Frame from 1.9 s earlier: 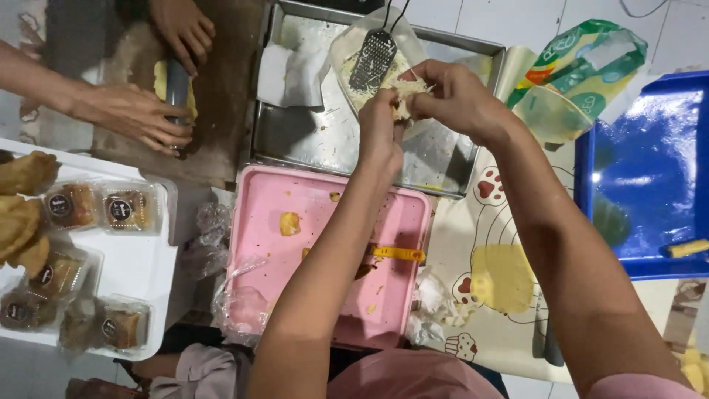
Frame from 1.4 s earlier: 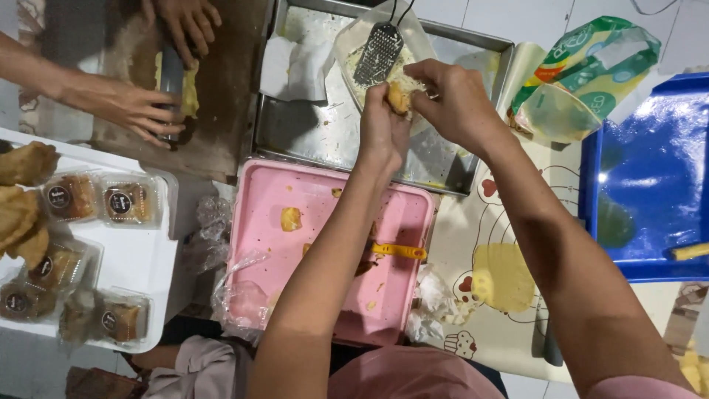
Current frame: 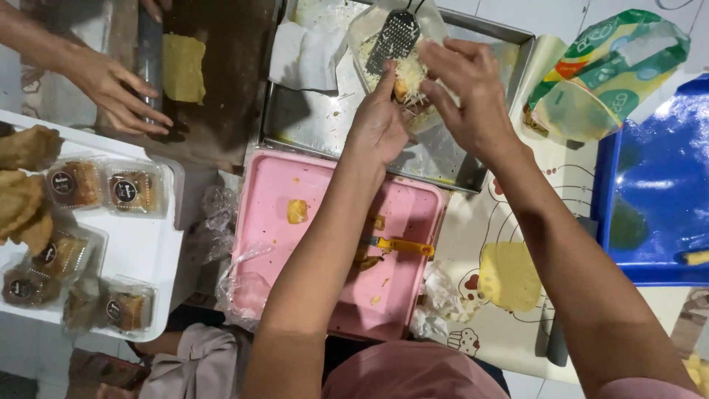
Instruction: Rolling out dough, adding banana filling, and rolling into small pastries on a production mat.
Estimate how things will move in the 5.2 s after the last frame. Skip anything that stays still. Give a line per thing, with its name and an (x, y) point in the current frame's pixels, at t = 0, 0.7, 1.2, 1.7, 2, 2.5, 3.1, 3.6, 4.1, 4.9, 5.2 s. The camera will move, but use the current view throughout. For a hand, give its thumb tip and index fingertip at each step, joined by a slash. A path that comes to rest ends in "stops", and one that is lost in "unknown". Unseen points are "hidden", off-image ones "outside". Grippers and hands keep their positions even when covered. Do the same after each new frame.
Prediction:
banana piece topped with grated cheese: (405, 83) (388, 87) (381, 85) (387, 83) (373, 84) (378, 85) (386, 87) (376, 96) (385, 88) (382, 86) (379, 81)
left hand: (388, 64)/(412, 68) (370, 68)/(392, 78) (364, 67)/(384, 77) (370, 67)/(386, 69) (351, 67)/(377, 72) (362, 68)/(380, 78) (364, 70)/(385, 69) (363, 76)/(384, 77) (365, 75)/(382, 68) (365, 72)/(384, 77) (359, 65)/(382, 76)
right hand: (424, 86)/(421, 51) (414, 98)/(421, 93) (412, 85)/(413, 89) (407, 80)/(398, 66) (421, 101)/(412, 82) (414, 98)/(414, 94) (410, 75)/(404, 38) (379, 112)/(372, 81) (397, 88)/(395, 69) (389, 87)/(398, 44) (380, 116)/(373, 25)

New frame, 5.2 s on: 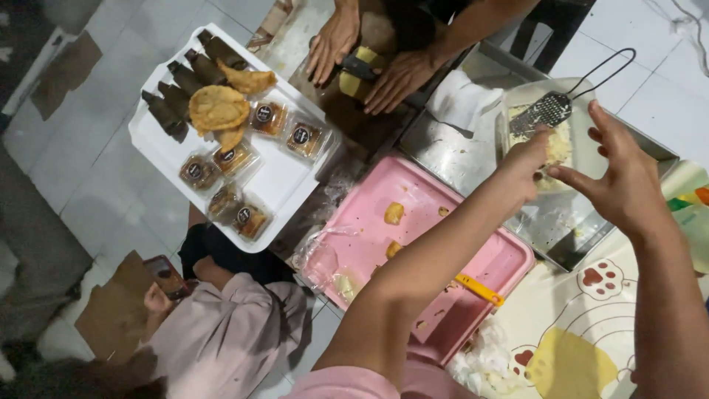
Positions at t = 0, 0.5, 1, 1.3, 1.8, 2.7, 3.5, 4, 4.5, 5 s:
banana piece topped with grated cheese: (555, 149) (575, 140) (579, 169) (599, 234) (527, 376) (530, 370) (535, 369) (526, 365) stops
crumpled white tissue: (483, 361) (483, 361) (483, 361) (483, 361) (483, 361) (483, 361) (483, 361) (468, 334) (463, 359) (467, 391)
left hand: (545, 128)/(560, 146) (562, 120)/(577, 141) (594, 149)/(602, 168) (655, 241)/(643, 251) (570, 383)/(557, 391) (572, 388)/(552, 372) (565, 379)/(552, 377) (497, 387)/(506, 372) (488, 393)/(497, 356) (474, 390)/(485, 388)
right hand: (553, 180)/(595, 102) (558, 176)/(592, 112) (606, 214)/(655, 164) (679, 296)/(680, 276) outside outside outside (506, 391)/(507, 372) (477, 377)/(484, 366) outside

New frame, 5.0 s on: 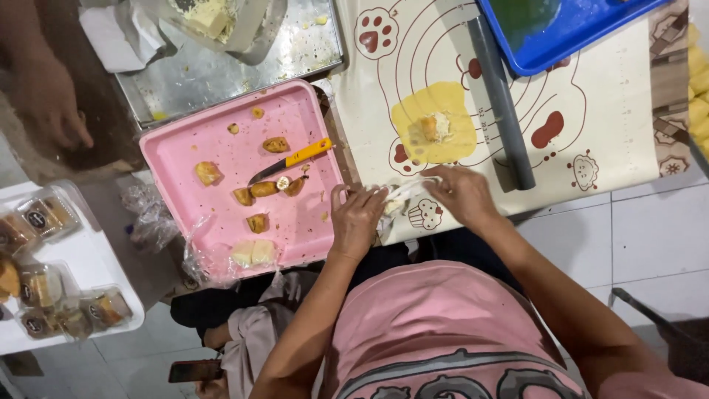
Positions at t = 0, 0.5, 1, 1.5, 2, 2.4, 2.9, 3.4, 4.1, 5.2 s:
knife with yellow handle: (291, 161) (291, 161) (239, 167) (379, 153) (382, 174) (361, 182) (416, 206) (435, 218) (480, 166) (472, 164)
crumpled white tissue: (397, 199) (378, 196) (322, 225) (343, 196) (351, 195) (367, 176) (372, 181) (391, 188) stops
left hand: (383, 200)/(386, 190) (360, 207)/(371, 175) (327, 277)/(305, 263) (351, 201)/(328, 188) (329, 187)/(333, 189) (357, 186)/(352, 178) (356, 182)/(356, 176) (356, 191)/(364, 175) (424, 121)/(435, 104) (460, 99)/(471, 95)
right hand: (431, 185)/(425, 174) (406, 177)/(396, 164) (247, 180)/(230, 176) (374, 185)/(385, 187) (394, 197)/(386, 207) (383, 202)/(378, 213) (441, 224)/(435, 218) (466, 230)/(466, 225) (502, 189)/(507, 175) (497, 184)/(500, 168)

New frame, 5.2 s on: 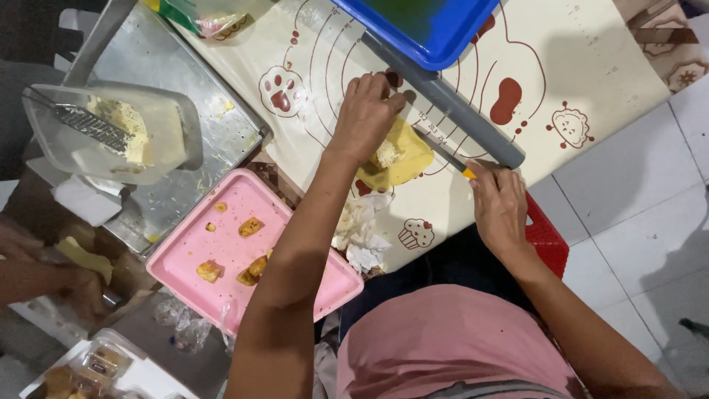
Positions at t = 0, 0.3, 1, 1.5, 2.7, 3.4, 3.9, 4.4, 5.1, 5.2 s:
flat yellow dough sheet: (399, 155) (399, 155) (399, 155) (399, 155) (397, 160) (391, 161) (389, 164) (389, 166) (381, 161) (381, 161)
knife with yellow handle: (450, 158) (447, 142) (433, 129) (422, 136) (442, 146) (468, 145) stops
left hand: (391, 113)/(399, 106) (390, 110)/(394, 101) (382, 119)/(384, 91) (379, 123)/(380, 94) (381, 129)/(382, 123) (374, 132)/(376, 129) (372, 138)/(374, 131) (365, 147)/(369, 139) (358, 150)/(364, 142) (358, 151)/(364, 142)
right hand: (472, 180)/(468, 163) (471, 168)/(469, 146) (464, 156)/(458, 134) (450, 153)/(444, 136) (467, 166)/(462, 146) (414, 148)/(414, 142) (412, 158)/(408, 142) (401, 161)/(393, 154) (387, 171)/(383, 163) (384, 171)/(379, 162)

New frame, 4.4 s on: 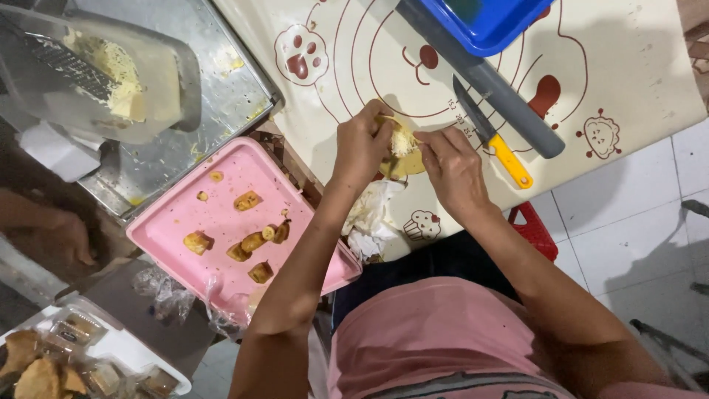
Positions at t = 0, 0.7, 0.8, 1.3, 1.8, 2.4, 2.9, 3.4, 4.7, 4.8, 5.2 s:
flat yellow dough sheet: (403, 150) (395, 144) (395, 143) (402, 143) (403, 148) (403, 149) (380, 136) (378, 137) (338, 160) (331, 166) (328, 165)
knife with yellow handle: (493, 135) (493, 135) (493, 135) (493, 135) (493, 135) (493, 135) (493, 135) (493, 135) (356, 114) (354, 117) (333, 135)
left hand: (388, 126)/(392, 119) (378, 130)/(385, 121) (378, 130)/(385, 121) (396, 131)/(387, 125) (394, 130)/(386, 124) (395, 132)/(388, 127) (373, 144)/(370, 138) (367, 149)/(367, 147) (346, 176)/(346, 170) (350, 175)/(351, 171) (375, 156)/(354, 164)
right hand: (425, 146)/(417, 137) (409, 154)/(406, 146) (407, 155)/(403, 144) (406, 173)/(399, 159) (418, 190)/(402, 171) (411, 198)/(391, 187) (404, 146)/(395, 121) (414, 152)/(416, 115) (367, 120)/(366, 114) (365, 122)/(362, 116) (349, 132)/(348, 130)

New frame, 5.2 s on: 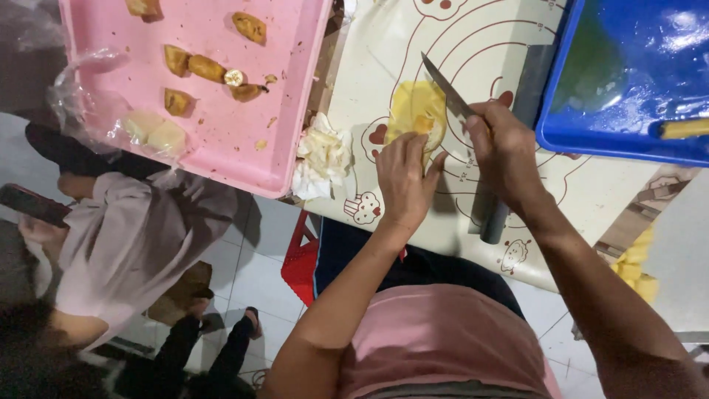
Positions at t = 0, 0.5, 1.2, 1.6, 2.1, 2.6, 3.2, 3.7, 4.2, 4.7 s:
flat yellow dough sheet: (418, 116) (411, 119) (405, 111) (402, 113) (402, 109) (405, 109) (405, 117) (405, 120) (409, 125) (414, 130)
knife with yellow handle: (461, 105) (421, 52) (401, 52) (374, 74) (392, 55) (417, 60) (387, 21) stops
left hand: (449, 152)/(429, 138) (436, 149)/(418, 131) (429, 158)/(407, 128) (432, 159)/(408, 128) (431, 158)/(406, 126) (431, 158)/(407, 125) (433, 158)/(407, 125) (431, 158)/(409, 125) stops
right hand: (469, 118)/(464, 114) (423, 73)/(409, 75) (426, 66)/(408, 77) (411, 80)/(380, 92) (431, 71)/(396, 73) (451, 51)/(425, 56) (408, 91)/(382, 81) (409, 96)/(397, 89) (411, 107)/(406, 97) (419, 116)/(411, 107)

